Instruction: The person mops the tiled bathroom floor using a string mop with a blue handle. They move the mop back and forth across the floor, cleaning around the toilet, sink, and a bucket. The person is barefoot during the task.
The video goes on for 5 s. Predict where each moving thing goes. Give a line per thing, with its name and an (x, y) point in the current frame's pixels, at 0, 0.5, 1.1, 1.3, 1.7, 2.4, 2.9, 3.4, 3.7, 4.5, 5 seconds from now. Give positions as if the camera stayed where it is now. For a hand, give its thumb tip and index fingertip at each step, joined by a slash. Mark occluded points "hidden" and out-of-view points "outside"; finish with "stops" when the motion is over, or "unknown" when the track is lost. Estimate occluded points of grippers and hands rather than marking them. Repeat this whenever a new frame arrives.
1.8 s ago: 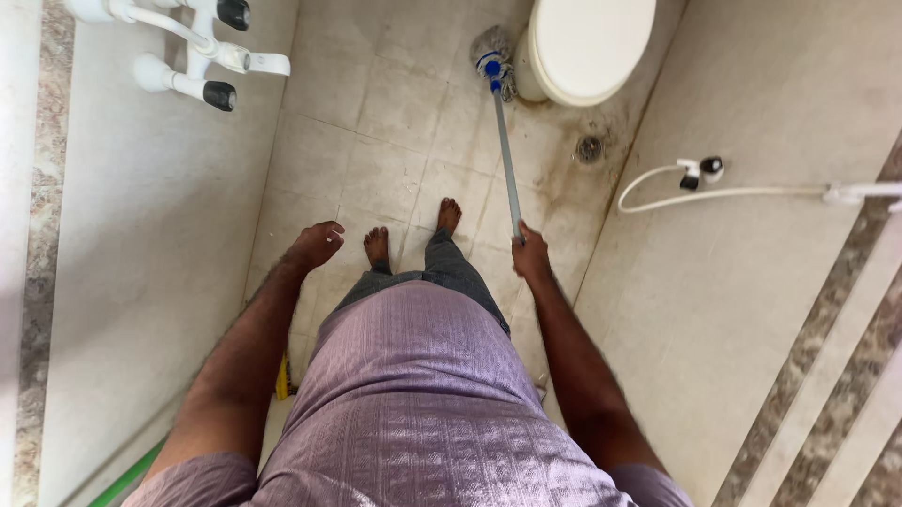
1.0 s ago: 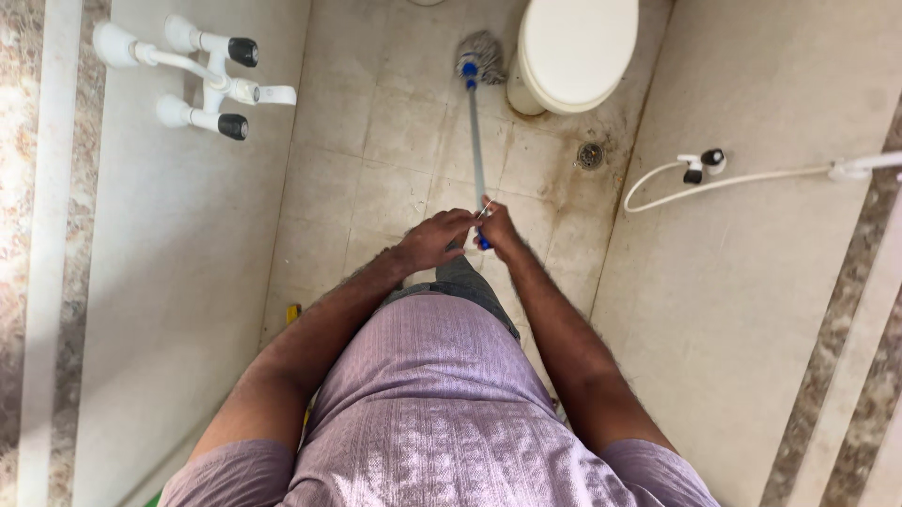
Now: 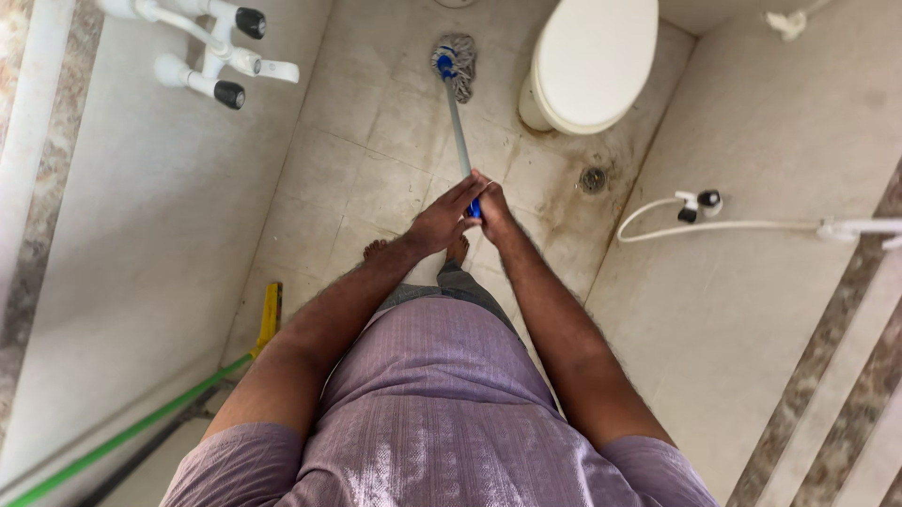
string mop with grey and blue handle: (455, 117) (431, 88) (341, 66) (285, 70) (275, 126) (423, 181) (462, 187) (396, 175) (318, 174) (384, 264) (489, 297)
left hand: (476, 222)/(486, 183) (458, 161)/(455, 151) (352, 135)/(354, 134) (313, 150)/(314, 147) (334, 207)/(328, 208) (459, 262)/(456, 262) (476, 257)/(461, 253) (414, 248)/(415, 245) (379, 247)/(374, 238) (440, 313)/(439, 304) (493, 356)/(490, 346)
right hand: (474, 170)/(464, 183) (454, 164)/(461, 119) (346, 150)/(340, 121) (315, 165)/(313, 129) (323, 219)/(305, 188) (443, 265)/(432, 231) (503, 294)/(524, 254) (354, 253)/(384, 266) (305, 246)/(338, 257) (407, 350)/(432, 356) (473, 379)/(487, 400)

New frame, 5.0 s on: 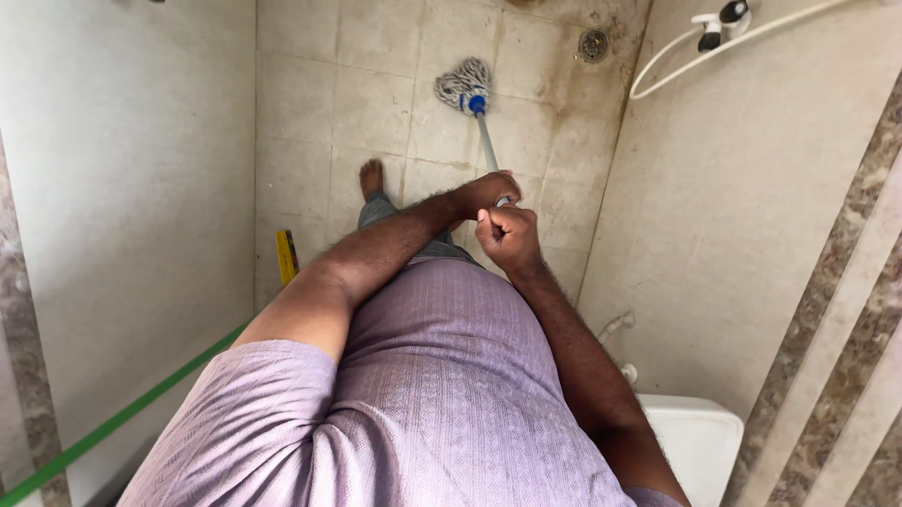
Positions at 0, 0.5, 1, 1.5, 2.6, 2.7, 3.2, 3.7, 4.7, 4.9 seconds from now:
string mop with grey and blue handle: (483, 134) (393, 125) (195, 140) (219, 153) (478, 198) (459, 199) (280, 166) (291, 172) (521, 251) (492, 235)
left hand: (504, 216)/(499, 206) (419, 203)/(418, 199) (296, 207)/(291, 201) (311, 204)/(298, 200) (468, 259)/(463, 254) (460, 261)/(454, 255) (363, 233)/(355, 231) (370, 236)/(368, 231) (483, 304)/(484, 297) (460, 291)/(459, 283)
right hand: (478, 212)/(498, 233) (360, 218)/(388, 230) (227, 246)/(256, 239) (249, 238)/(276, 233) (437, 280)/(451, 287) (426, 280)/(440, 287) (325, 265)/(337, 268) (335, 279)/(344, 277) (477, 309)/(479, 316) (448, 293)/(448, 302)

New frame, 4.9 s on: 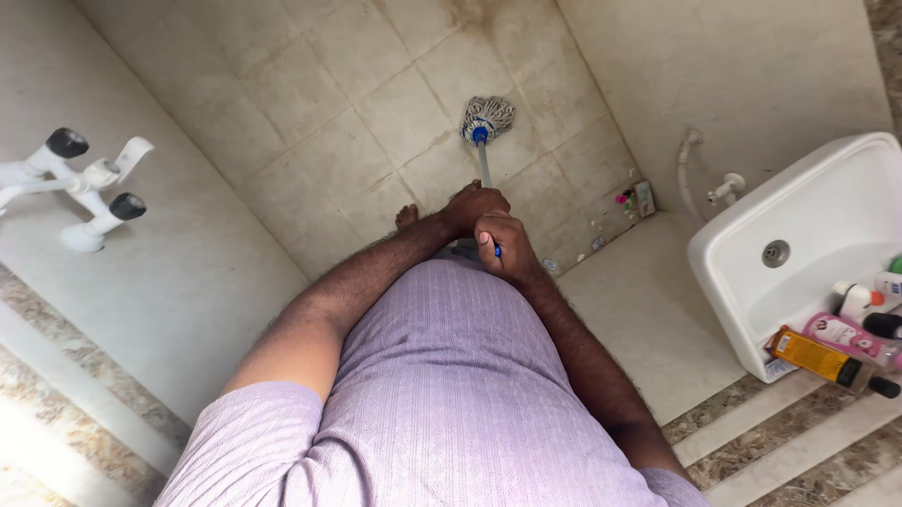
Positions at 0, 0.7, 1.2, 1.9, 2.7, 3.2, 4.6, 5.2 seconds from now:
string mop with grey and blue handle: (483, 158) (313, 82) (317, 84) (263, 34) outside outside outside outside
left hand: (501, 226)/(495, 221) (408, 147)/(401, 135) (350, 160)/(343, 148) (228, 148)/(229, 142) (198, 148)/(196, 144) (213, 150)/(212, 145) (207, 166)/(208, 164) (211, 158)/(213, 154)
right hand: (478, 231)/(487, 239) (401, 152)/(401, 156) (444, 158)/(434, 132) (363, 153)/(365, 132) outside (331, 55)/(324, 20) outside (360, 110)/(358, 79)

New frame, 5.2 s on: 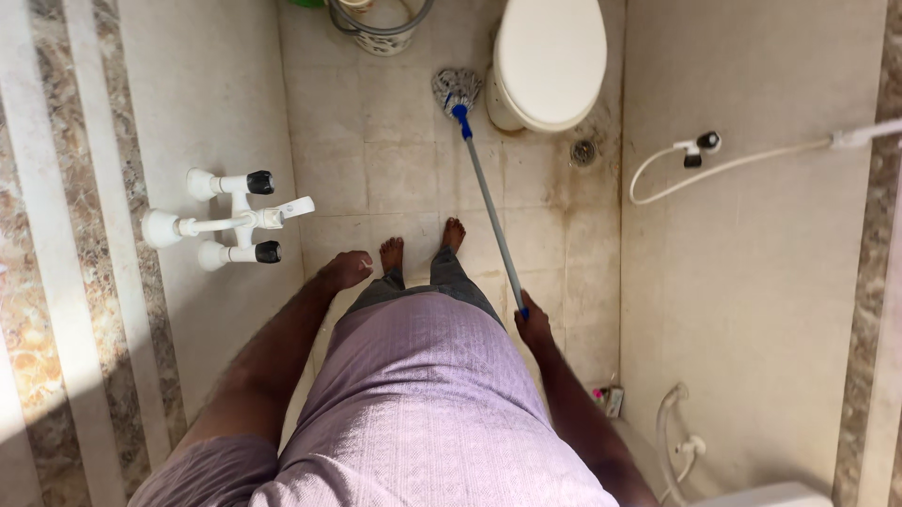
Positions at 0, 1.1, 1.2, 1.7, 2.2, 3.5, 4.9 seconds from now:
string mop with grey and blue handle: (481, 180) (489, 98) (486, 71) (501, 86) (496, 230) (433, 127) (514, 284)
left hand: (374, 270)/(372, 262) (384, 266)/(379, 260) (385, 269)/(380, 263) (396, 311)/(392, 306) (386, 331)/(382, 324) (440, 345)/(433, 340) (443, 367)/(438, 359)
right hand: (515, 308)/(523, 284) (507, 181)/(506, 174) (505, 153)/(503, 152) (528, 189)/(531, 175) (541, 348)/(545, 315) (523, 175)/(509, 150) (609, 371)/(607, 342)

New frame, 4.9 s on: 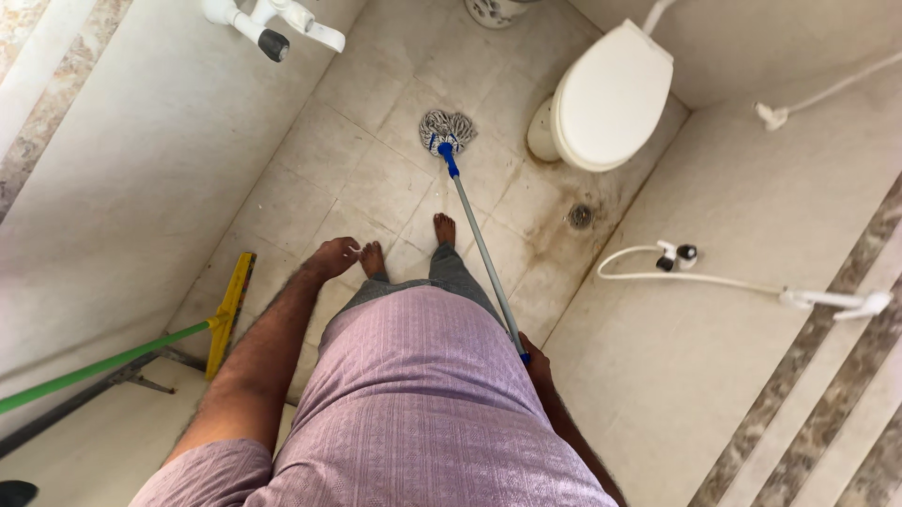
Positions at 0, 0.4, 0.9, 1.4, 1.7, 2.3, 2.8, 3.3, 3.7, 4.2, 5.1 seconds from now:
string mop with grey and blue handle: (472, 223) (484, 157) (475, 64) (480, 141) (497, 222) (512, 237) (473, 132) (473, 148) (499, 238) (492, 221) (466, 155)
left hand: (358, 256)/(358, 249) (368, 259)/(363, 253) (401, 310)/(394, 305) (393, 330)/(386, 323) (395, 340)/(388, 333) (400, 328)/(394, 321) (438, 312)/(432, 305) (446, 344)/(438, 337) (427, 358)/(420, 351) (440, 363)/(433, 356) (472, 213)/(476, 213)
right hand: (505, 349)/(519, 326) (541, 266)/(542, 241) (513, 135)/(513, 118) (526, 235)/(528, 204) (560, 330)/(559, 301) (586, 335)/(584, 307) (512, 205)/(510, 180) (509, 233)/(509, 206) (552, 333)/(551, 302) (538, 303)/(536, 275) (576, 246)/(568, 245)

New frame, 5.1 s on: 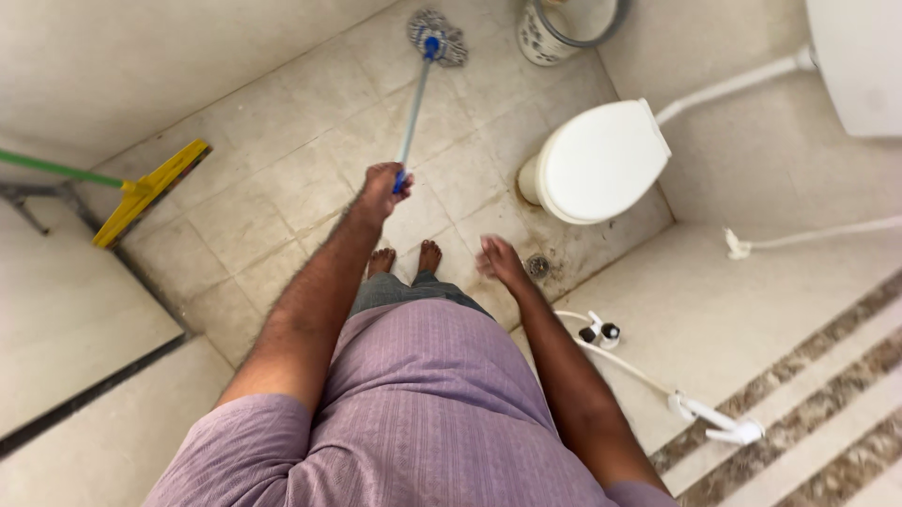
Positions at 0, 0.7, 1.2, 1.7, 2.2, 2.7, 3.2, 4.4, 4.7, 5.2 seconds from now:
string mop with grey and blue handle: (417, 101) (394, 135) (397, 210) (422, 162) (430, 51) (411, 107) (420, 186) (413, 68) (413, 85) (429, 67)
left hand: (400, 162)/(405, 165) (384, 212)/(381, 209) (386, 306)/(373, 295) (411, 254)/(418, 241) (409, 127)/(418, 113) (390, 211)/(391, 184) (404, 285)/(411, 267) (397, 140)/(397, 145) (396, 162)/(397, 168) (391, 184)/(385, 175)
right hand: (483, 241)/(480, 242) (467, 325)/(465, 316) (486, 341)/(484, 331) (495, 332)/(493, 323) (483, 310)/(482, 301) (487, 319)/(484, 309) (487, 344)/(486, 337) (481, 307)/(480, 299) (484, 318)/(482, 313) (479, 317)/(478, 308)

